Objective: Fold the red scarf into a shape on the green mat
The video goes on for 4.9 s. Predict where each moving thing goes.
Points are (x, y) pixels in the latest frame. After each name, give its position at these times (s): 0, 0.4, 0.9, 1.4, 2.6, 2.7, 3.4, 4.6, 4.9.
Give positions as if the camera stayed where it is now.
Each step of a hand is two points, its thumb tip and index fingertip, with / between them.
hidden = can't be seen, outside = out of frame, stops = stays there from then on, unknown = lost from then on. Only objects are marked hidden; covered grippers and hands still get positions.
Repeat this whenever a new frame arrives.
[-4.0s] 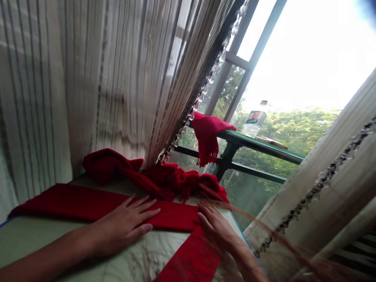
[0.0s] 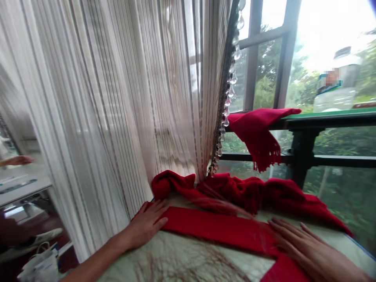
red fringed scarf: (226, 232) (231, 232) (230, 232) (220, 229) (207, 222) (208, 222) (207, 222) (213, 223) (206, 221)
left hand: (166, 220)/(171, 205) (181, 209)/(182, 201) (199, 225)/(198, 208) unknown
right hand: (279, 245)/(265, 226) (278, 235)/(268, 220) (277, 239)/(267, 224) (275, 233)/(266, 219) (274, 230)/(264, 214) (279, 232)/(270, 217) (305, 223)/(296, 212) (304, 235)/(305, 230) outside/(284, 257)

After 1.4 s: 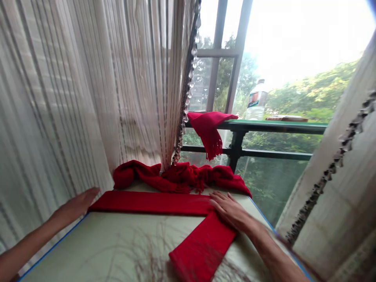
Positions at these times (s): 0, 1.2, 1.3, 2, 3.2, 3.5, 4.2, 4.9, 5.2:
red fringed scarf: (176, 205) (166, 201) (167, 201) (166, 202) (170, 201) (164, 199) (168, 201) (165, 202) (172, 202)
right hand: (211, 201)/(209, 193) (211, 199)/(208, 190) (214, 200)/(212, 192) (229, 192)/(228, 187) (226, 199)/(228, 196) (220, 226)/(211, 213) (230, 198)/(233, 194) (217, 199)/(220, 191) (216, 201)/(218, 194)

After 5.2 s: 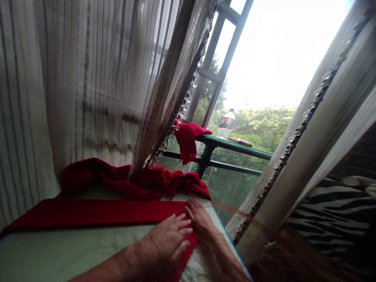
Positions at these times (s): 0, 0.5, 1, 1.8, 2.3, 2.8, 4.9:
red fringed scarf: (141, 213) (142, 213) (150, 215) (147, 217) (150, 216) (162, 234) (162, 239)
left hand: (184, 244)/(194, 229) (173, 277)/(185, 246) unknown
right hand: (185, 209)/(186, 201) (185, 209)/(186, 201) (186, 214)/(182, 206) (188, 216)/(183, 210) (186, 211)/(184, 204) (186, 209)/(186, 202) outside

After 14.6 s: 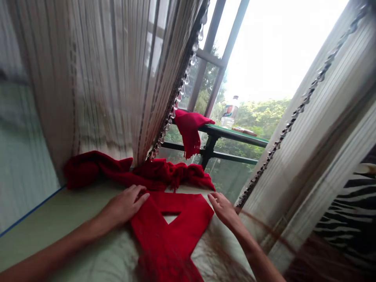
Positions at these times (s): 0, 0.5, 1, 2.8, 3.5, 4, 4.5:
red fringed scarf: (170, 230) (167, 232) (149, 227) (148, 227) (148, 228) (148, 232) (150, 233)
left hand: (149, 195)/(148, 194) (143, 195)/(143, 195) (134, 183)/(130, 193) (132, 186)/(129, 189) (130, 208)/(137, 194) (162, 213)/(158, 214) (178, 206)/(172, 212)

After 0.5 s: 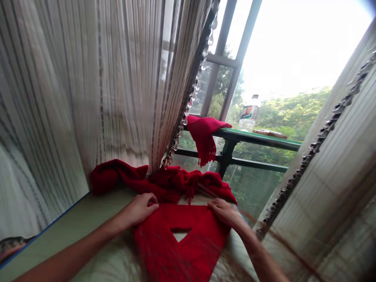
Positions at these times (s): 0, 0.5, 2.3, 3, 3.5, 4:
red fringed scarf: (181, 247) (162, 240) (161, 239) (161, 240) (161, 245) (163, 247)
left hand: (157, 203)/(157, 203) (148, 190)/(145, 201) (146, 194)/(144, 195) (144, 216)/(151, 202) (175, 225)/(171, 225) (192, 219)/(187, 225)
right hand: (211, 201)/(211, 209) (179, 200)/(179, 206) (203, 200)/(206, 211) (190, 205)/(188, 197) (185, 205)/(189, 214) (187, 199)/(196, 212)

